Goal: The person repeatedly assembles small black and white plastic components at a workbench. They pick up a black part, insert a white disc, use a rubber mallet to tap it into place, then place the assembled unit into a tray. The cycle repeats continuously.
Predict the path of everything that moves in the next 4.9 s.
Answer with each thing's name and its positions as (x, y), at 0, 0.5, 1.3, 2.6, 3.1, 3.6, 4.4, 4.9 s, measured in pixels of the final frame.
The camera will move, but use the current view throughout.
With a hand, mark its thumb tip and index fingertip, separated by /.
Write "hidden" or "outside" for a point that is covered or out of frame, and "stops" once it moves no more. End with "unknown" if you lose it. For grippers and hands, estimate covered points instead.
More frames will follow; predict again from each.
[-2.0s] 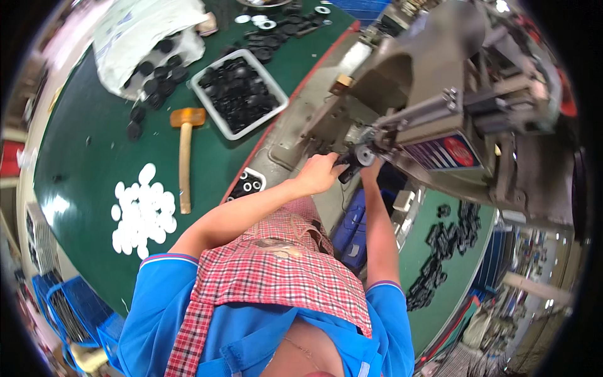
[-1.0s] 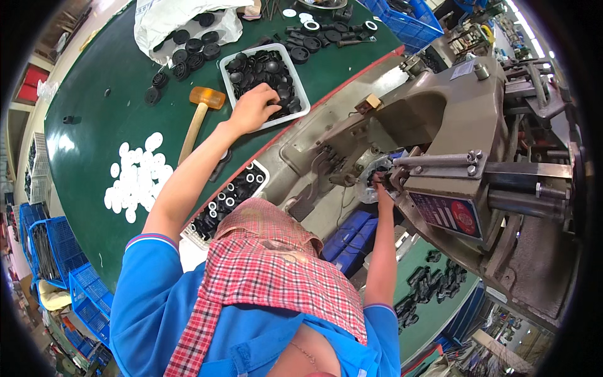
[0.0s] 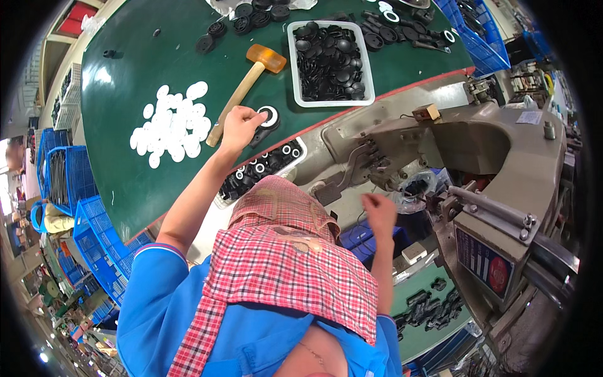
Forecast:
orange rubber mallet with wooden handle: (247, 84) (247, 84) (225, 100) (252, 76) (250, 88) stops
black two-pronged joint with white disc: (264, 123) (269, 120) (262, 117) (280, 157) hidden hidden hidden hidden
small black round cap: (266, 115) (268, 114) (268, 112) (291, 160) hidden hidden hidden hidden
black two-pronged plastic joint: hidden hidden hidden hidden hidden (395, 317) (396, 301) (332, 194)
left hand: (265, 116)/(257, 123) (266, 113)/(259, 123) (224, 115)/(222, 115) (251, 96)/(246, 79) (266, 158)/(268, 146) (306, 221)/(315, 216) (304, 222)/(310, 215) (315, 201)/(320, 198)
right hand: (363, 198)/(368, 194) (266, 129)/(275, 104) (264, 127)/(276, 101) (286, 171)/(294, 142) (263, 195)/(275, 173) (389, 313)/(394, 321) (389, 298)/(407, 297) (362, 190)/(343, 171)

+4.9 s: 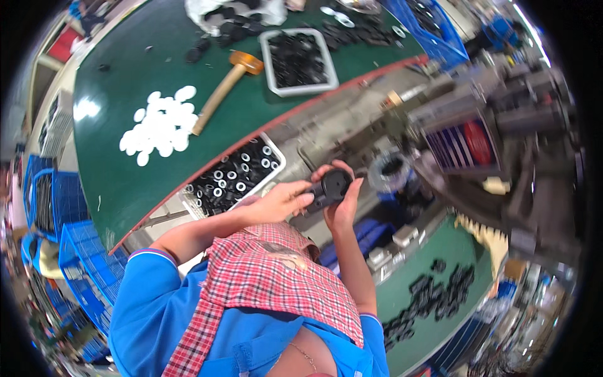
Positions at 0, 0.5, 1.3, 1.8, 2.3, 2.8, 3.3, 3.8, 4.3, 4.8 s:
black two-pronged plastic joint: (329, 188) (328, 185) (322, 165) (299, 174) (296, 181) (303, 188) (314, 208) (313, 226) (310, 227) (314, 234)
black round gear insert: hidden hidden (301, 152) (295, 162) (299, 168) (302, 175) hidden hidden hidden hidden
white plastic disc: hidden hidden hidden hidden (188, 100) (257, 109) (311, 183) (307, 203) (304, 208) (309, 216)
left hand: (312, 197)/(316, 195) (236, 43)/(225, 24) (305, 174)/(305, 129) (301, 184)/(292, 142) (198, 104)/(188, 92) (249, 108)/(258, 101) (318, 171)/(318, 172) (316, 193)/(317, 191) (310, 196)/(311, 195) (314, 205)/(318, 199)
right hand: (359, 179)/(336, 163) (367, 163)/(330, 160) (356, 139)/(315, 135) (331, 144)/(299, 146) (322, 150)/(287, 163) (317, 169)/(305, 158) (330, 181)/(307, 177) (326, 191)/(302, 194) (323, 193)/(297, 196) (320, 203)/(298, 193)

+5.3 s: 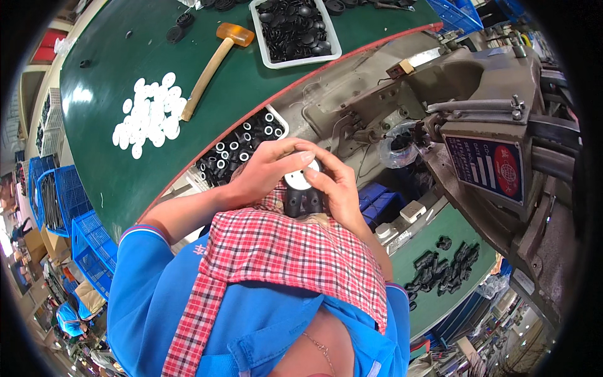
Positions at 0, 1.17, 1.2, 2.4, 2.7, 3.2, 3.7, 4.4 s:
black two-pronged plastic joint: (302, 188) (389, 146) (388, 145) (290, 99) (221, 96) (221, 96) (221, 96) (227, 94)
white plastic disc: (301, 174) (390, 139) (390, 137) (302, 98) (221, 92) (221, 92) (224, 93) (228, 94)
small black round cap: hidden hidden hidden hidden hidden hidden (239, 82) (227, 95)
left hand: (309, 155)/(319, 156) (382, 126)/(372, 128) (379, 126)/(368, 130) (275, 108)/(280, 102) (206, 101)/(196, 96) (290, 49)/(284, 47) (233, 81)/(236, 76) (227, 90)/(222, 102)
right hand: (307, 173)/(300, 147) (393, 142)/(388, 141) (393, 141)/(388, 141) (398, 147)/(401, 145) (391, 138)/(395, 140) (401, 145)/(399, 142) (384, 144)/(390, 142) (229, 111)/(231, 83)

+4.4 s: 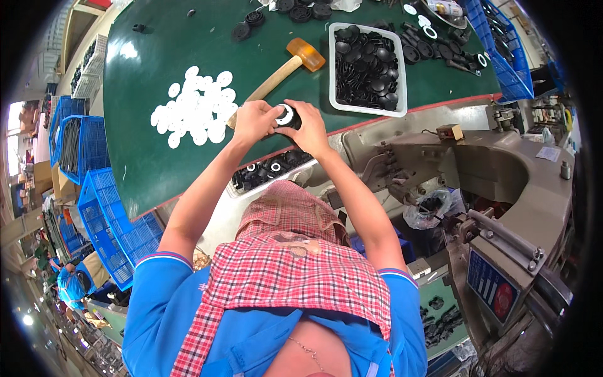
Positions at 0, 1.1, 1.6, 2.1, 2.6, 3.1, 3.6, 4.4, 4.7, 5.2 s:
orange rubber mallet with wooden handle: (280, 75) (249, 109) (256, 96) (277, 81) stops
black two-pronged plastic joint: (285, 119) (276, 116) (276, 116) (316, 174) hidden hidden hidden hidden hidden hidden
white plastic disc: (284, 114) (283, 112) (285, 112) (329, 172) hidden hidden hidden hidden hidden hidden
small black round cap: (282, 113) (284, 112) (285, 112) (329, 172) hidden hidden hidden hidden hidden hidden
black two-pronged plastic joint: hidden hidden hidden hidden hidden (365, 335) (368, 284) (332, 192) (340, 163) (327, 161)
black round gear insert: (241, 31) (241, 31) (241, 31) (241, 31) hidden hidden hidden (244, 31) (294, 67) (329, 151)
left hand: (283, 109)/(275, 119) (247, 121)/(244, 121) (259, 108)/(248, 109) (261, 88)/(258, 74) (288, 182)/(293, 175) (327, 265)/(337, 263) (345, 289)/(362, 277) (254, 33)/(230, 23) (280, 68)/(298, 46) (326, 173)/(331, 130)
right hand: (279, 131)/(288, 102) (278, 128)/(292, 101) (280, 124)/(293, 98) (316, 179)/(330, 171) (315, 230)/(321, 221) (363, 329)/(366, 339) (362, 278)/(383, 275) (367, 170)/(337, 168) (386, 141)/(347, 132) (363, 141)/(335, 131)

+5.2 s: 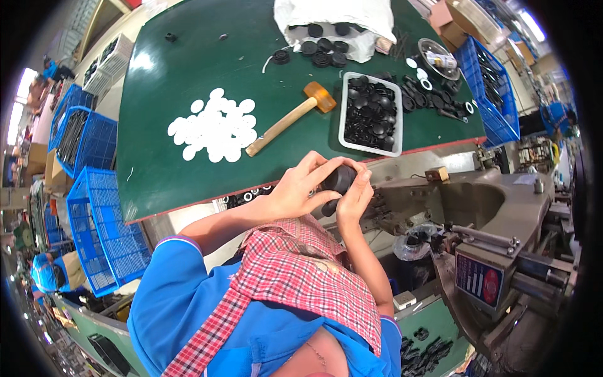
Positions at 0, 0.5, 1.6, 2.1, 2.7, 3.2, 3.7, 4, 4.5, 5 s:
black two-pronged plastic joint: (335, 186) (322, 218) (320, 239) (316, 250) (317, 251) (318, 252) (322, 253) (349, 228) (368, 231) (401, 235)
black round gear insert: (337, 177) (325, 208) hidden hidden hidden hidden hidden hidden hidden hidden
white plastic disc: hidden hidden (322, 219) (317, 234) (318, 237) (319, 240) (323, 243) (355, 218) (374, 224) (410, 231)
left hand: (333, 196)/(342, 160) (236, 125)/(235, 114) (332, 211)/(331, 211) (325, 228)/(325, 226) (326, 232)/(325, 230) (324, 235)/(328, 230) (332, 233)/(339, 230) (346, 210)/(347, 214) (373, 216)/(372, 217) (413, 223)/(399, 227)
right hand: (366, 171)/(343, 162) (344, 194)/(316, 201) (343, 221)/(323, 217) (338, 229)/(316, 227) (337, 232)/(317, 228) (337, 231)/(317, 225) (333, 240)/(326, 221) (362, 223)/(362, 204) (378, 232)/(383, 223) (410, 240)/(408, 235)

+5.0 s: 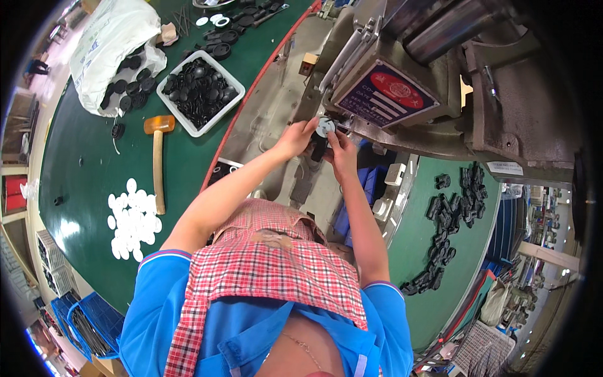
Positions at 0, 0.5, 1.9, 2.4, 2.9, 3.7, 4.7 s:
black two-pronged plastic joint: (321, 138) (321, 136) (189, 177) (189, 177) (189, 177) (189, 177) (190, 172)
white plastic disc: (325, 127) (326, 127) (188, 168) stops
small black round cap: hidden hidden hidden hidden hidden (177, 117) (186, 166)
left hand: (317, 120)/(314, 134) (308, 144)/(302, 144) (168, 166)/(160, 162) (202, 111)/(196, 108) (202, 103)/(198, 103) (174, 117)/(179, 110) (184, 166)/(178, 167)
right hand: (331, 134)/(329, 131) (344, 137)/(337, 135) (341, 124)/(347, 120) (336, 128)/(336, 131) (332, 123)/(331, 127) (330, 124)/(329, 130) (194, 179)/(182, 155)

